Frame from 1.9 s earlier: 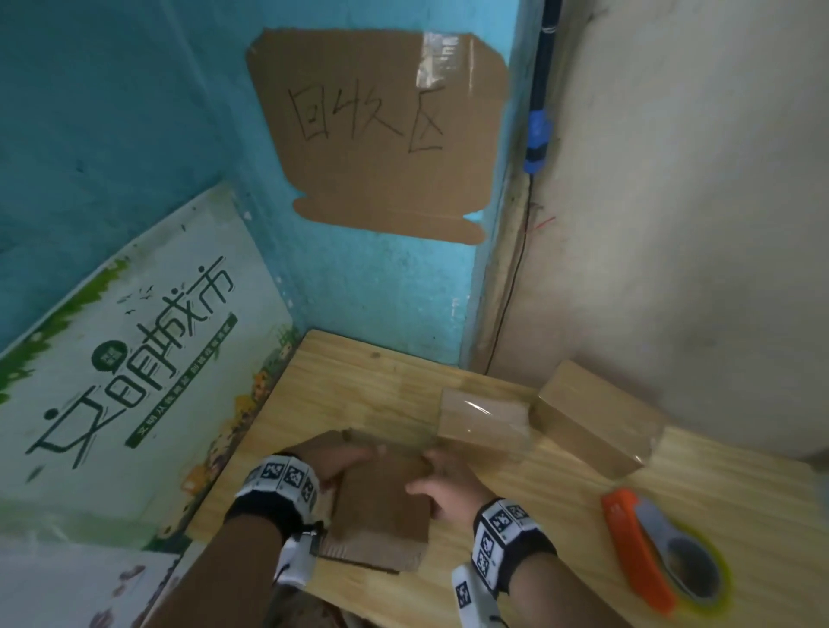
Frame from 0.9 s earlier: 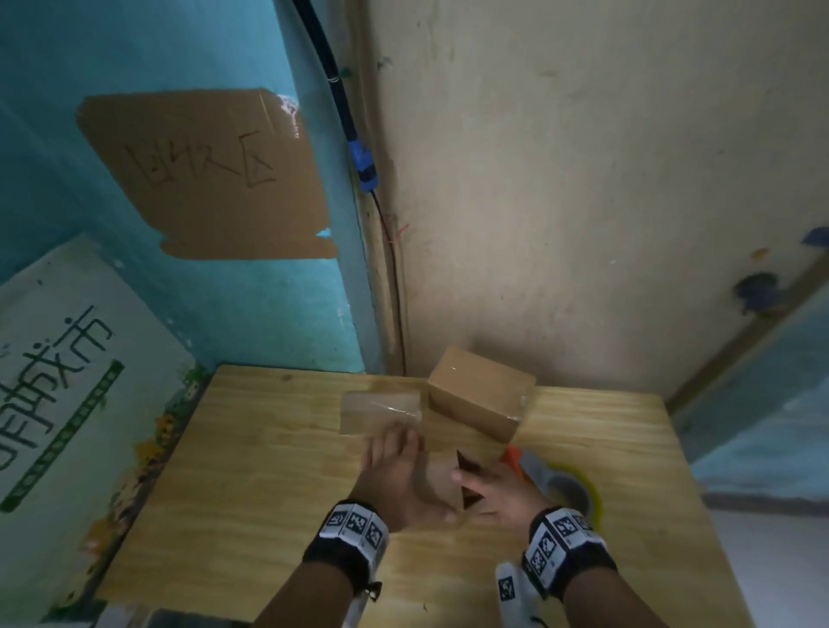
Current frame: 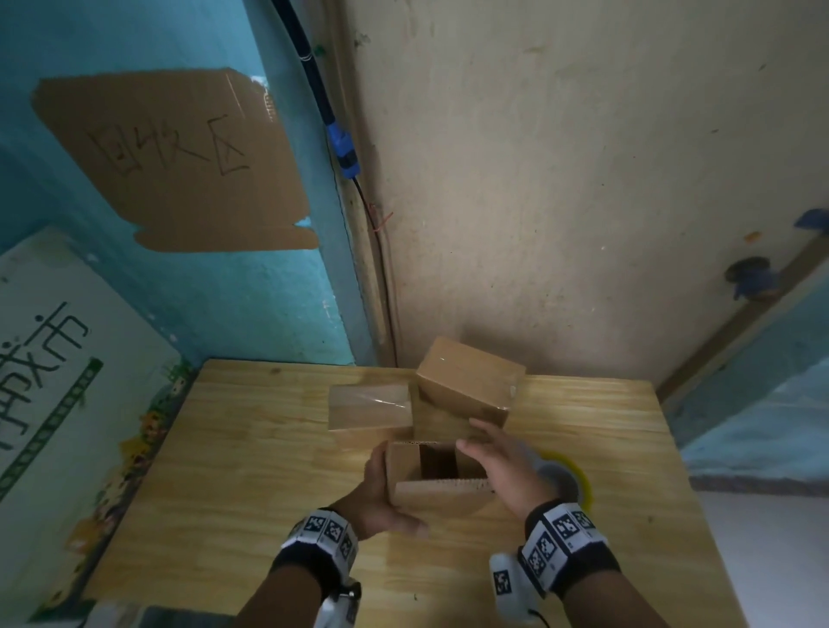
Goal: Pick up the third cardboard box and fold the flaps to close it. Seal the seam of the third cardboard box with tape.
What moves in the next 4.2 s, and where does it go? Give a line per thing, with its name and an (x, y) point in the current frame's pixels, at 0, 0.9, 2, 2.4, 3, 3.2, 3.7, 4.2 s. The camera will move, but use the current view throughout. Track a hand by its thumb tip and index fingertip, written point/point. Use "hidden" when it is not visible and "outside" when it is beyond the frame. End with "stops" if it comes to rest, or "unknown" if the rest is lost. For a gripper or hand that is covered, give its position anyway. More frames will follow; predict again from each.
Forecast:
small brown cardboard box: (438, 478) (443, 473) (456, 489) (454, 487) (447, 478) stops
orange tape dispenser: (557, 482) (536, 473) (469, 466) (471, 455) (476, 454) (473, 452) stops
left hand: (429, 527)/(401, 439) (419, 462)/(417, 430) (429, 483)/(426, 492) (416, 459)/(418, 467) (429, 430)/(432, 432) (422, 436)/(427, 439) (426, 448)/(437, 441) (426, 456)/(416, 433)
right hand: (458, 439)/(465, 419) (508, 496)/(520, 476) (460, 435)/(493, 464) (463, 429)/(490, 457) (470, 425)/(491, 452) (467, 426)/(491, 455) stops

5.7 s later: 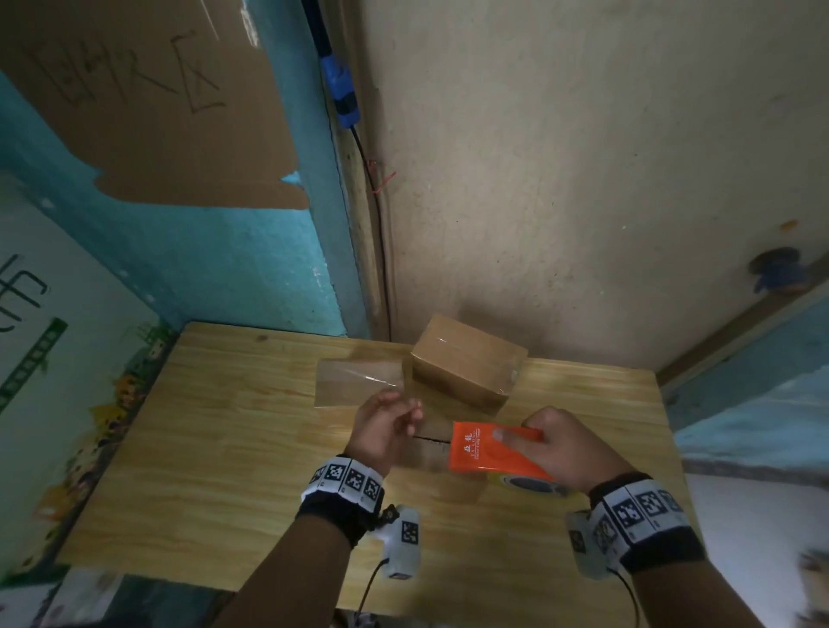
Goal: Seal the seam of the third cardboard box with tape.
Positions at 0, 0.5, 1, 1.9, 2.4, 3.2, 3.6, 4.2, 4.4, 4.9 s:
small brown cardboard box: (440, 456) (440, 456) (440, 456) (440, 456) (425, 466) (425, 468) (427, 469) (427, 471) (433, 466) (431, 457)
orange tape dispenser: (503, 453) (492, 434) (488, 442) (483, 444) (430, 443) (422, 444) (426, 444) (430, 443) (439, 443) (480, 449)
left hand: (415, 406)/(403, 398) (407, 415)/(400, 408) (397, 421)/(390, 408) (381, 426)/(333, 405) (368, 449)/(364, 453) (375, 448)/(386, 437) (394, 491)/(394, 419) (407, 457)/(391, 418) (406, 459)/(397, 425) (399, 480)/(400, 418)
right hand: (493, 429)/(523, 458) (489, 405)/(504, 435) (482, 413)/(503, 445) (475, 424)/(501, 450) (428, 428)/(475, 449) (414, 427)/(459, 445) (420, 427)/(460, 446) (422, 428)/(464, 437) (431, 428)/(473, 439) (465, 440)/(505, 456)

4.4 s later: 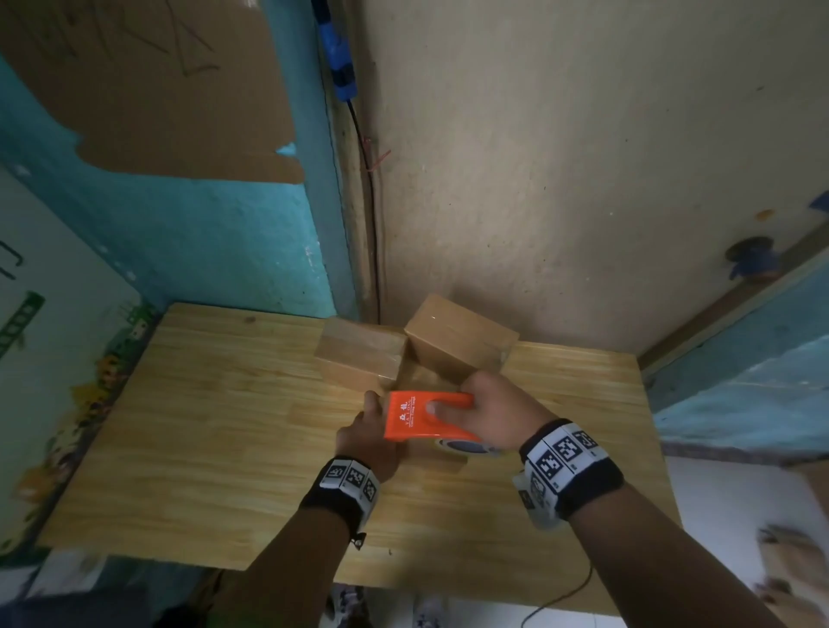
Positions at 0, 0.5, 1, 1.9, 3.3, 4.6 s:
small brown cardboard box: (425, 444) (422, 435) (427, 433) (432, 430) (435, 427) (447, 443)
orange tape dispenser: (434, 418) (474, 424) (512, 431) (509, 444) (504, 441) (525, 437)
left hand: (398, 438)/(390, 404) (392, 458)/(393, 398) (393, 459)/(393, 400) (390, 452)/(398, 395) (392, 451)/(403, 393) (464, 475)/(414, 395)
right hand: (426, 404)/(466, 415) (459, 415)/(497, 431) (501, 429)/(533, 443) (496, 433)/(529, 442) (489, 432)/(527, 439) (528, 408)/(533, 456)

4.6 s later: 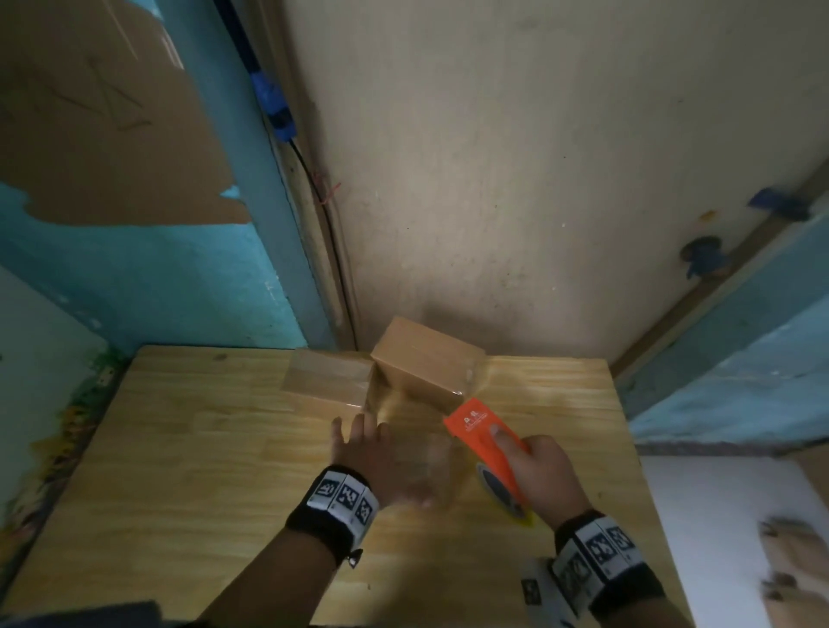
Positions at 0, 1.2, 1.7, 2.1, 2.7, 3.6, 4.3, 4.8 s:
small brown cardboard box: (414, 467) (410, 556) stops
orange tape dispenser: (492, 454) (472, 455) (470, 460) (468, 467) (474, 460) (474, 469) (477, 475) (481, 479)
left hand: (433, 499)/(383, 420) (439, 395)/(442, 403) (436, 394)/(444, 422) (441, 456)/(445, 458) (457, 455)/(459, 463) (441, 459)/(442, 461) (439, 467)/(441, 471) (447, 463)/(441, 476)
right hand: (491, 425)/(502, 473) (473, 433)/(480, 469) (472, 437)/(480, 477) (470, 442)/(474, 478) (475, 434)/(481, 461) (477, 444)/(475, 458) (481, 452)/(477, 474) (482, 454)/(481, 472)

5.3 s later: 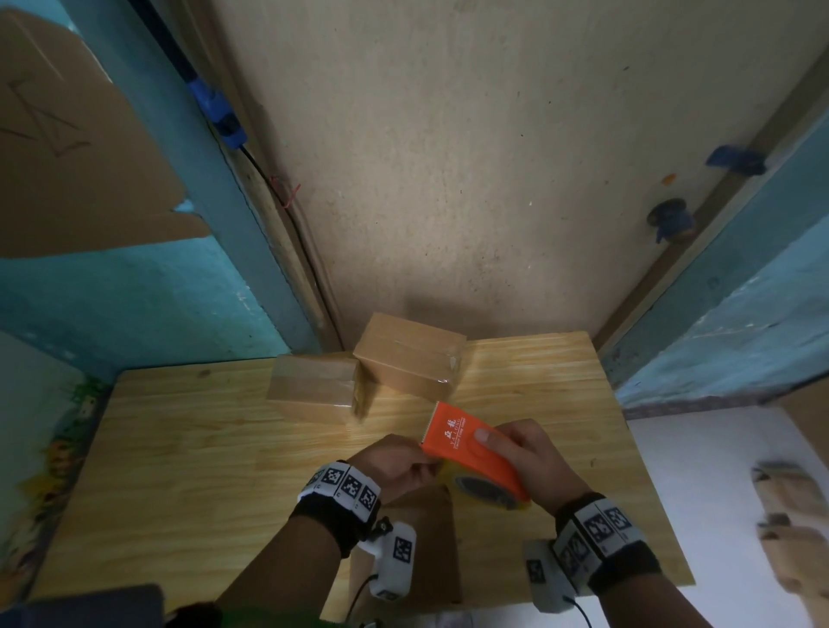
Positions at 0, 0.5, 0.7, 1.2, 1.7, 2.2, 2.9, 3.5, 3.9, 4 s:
orange tape dispenser: (474, 454) (472, 459) (477, 461) (479, 468) (480, 484) (480, 484) (482, 482) (487, 484) (494, 479) (494, 479)
left hand: (437, 458)/(439, 456) (441, 470)/(443, 462) (441, 470)/(442, 467) (443, 488)/(436, 466) (427, 485)/(427, 490) (441, 477)/(444, 486) (432, 474)/(438, 481) (442, 461)/(448, 464) (446, 479)/(452, 482) (445, 475)/(451, 474)
right hand: (474, 425)/(484, 446) (475, 437)/(472, 453) (481, 441)/(480, 454) (478, 447)/(482, 459) (476, 463)/(488, 481) (481, 466)/(484, 473) (484, 465)/(489, 476) (491, 465)/(499, 481) (498, 464)/(498, 473) (497, 461)/(502, 479)

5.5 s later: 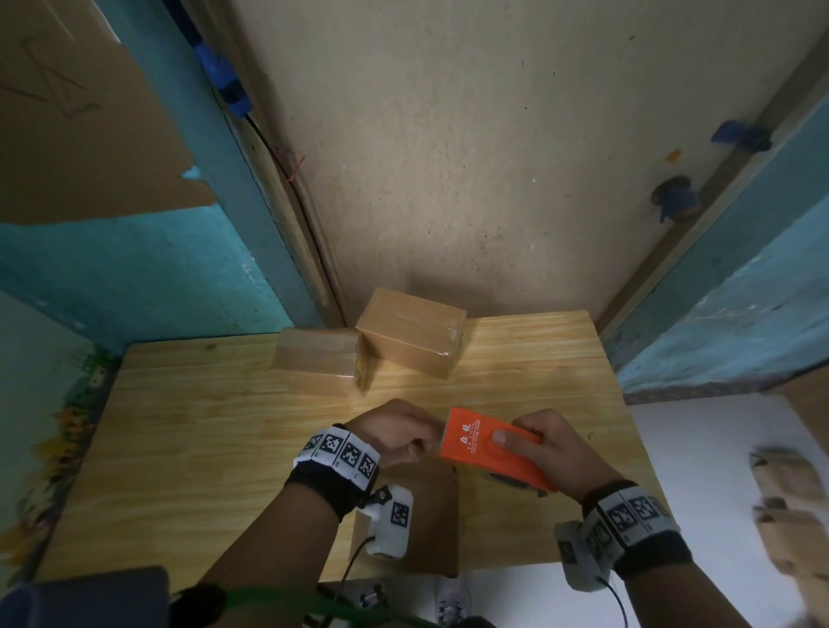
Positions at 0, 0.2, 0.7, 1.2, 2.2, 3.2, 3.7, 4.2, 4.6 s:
small brown cardboard box: (412, 517) (412, 517) (412, 517) (412, 517) (412, 517) (409, 502) (407, 441) (405, 435) (406, 433)
orange tape dispenser: (496, 449) (498, 446) (514, 445) (509, 439) (467, 455) (481, 412) (482, 408) stops
left hand: (442, 444)/(446, 446) (443, 440)/(441, 439) (410, 420)/(408, 424) (384, 408)/(381, 412) (366, 460)/(348, 436) (405, 540)/(414, 450) (404, 488)/(399, 414) (395, 478)/(404, 414) (410, 458)/(405, 410)
right hand: (494, 430)/(508, 451) (497, 428)/(509, 449) (509, 427)/(525, 450) (503, 421)/(525, 443) (457, 438)/(482, 461) (481, 394)/(495, 429) (483, 390)/(497, 424) (478, 386)/(489, 420) (476, 385)/(488, 419)

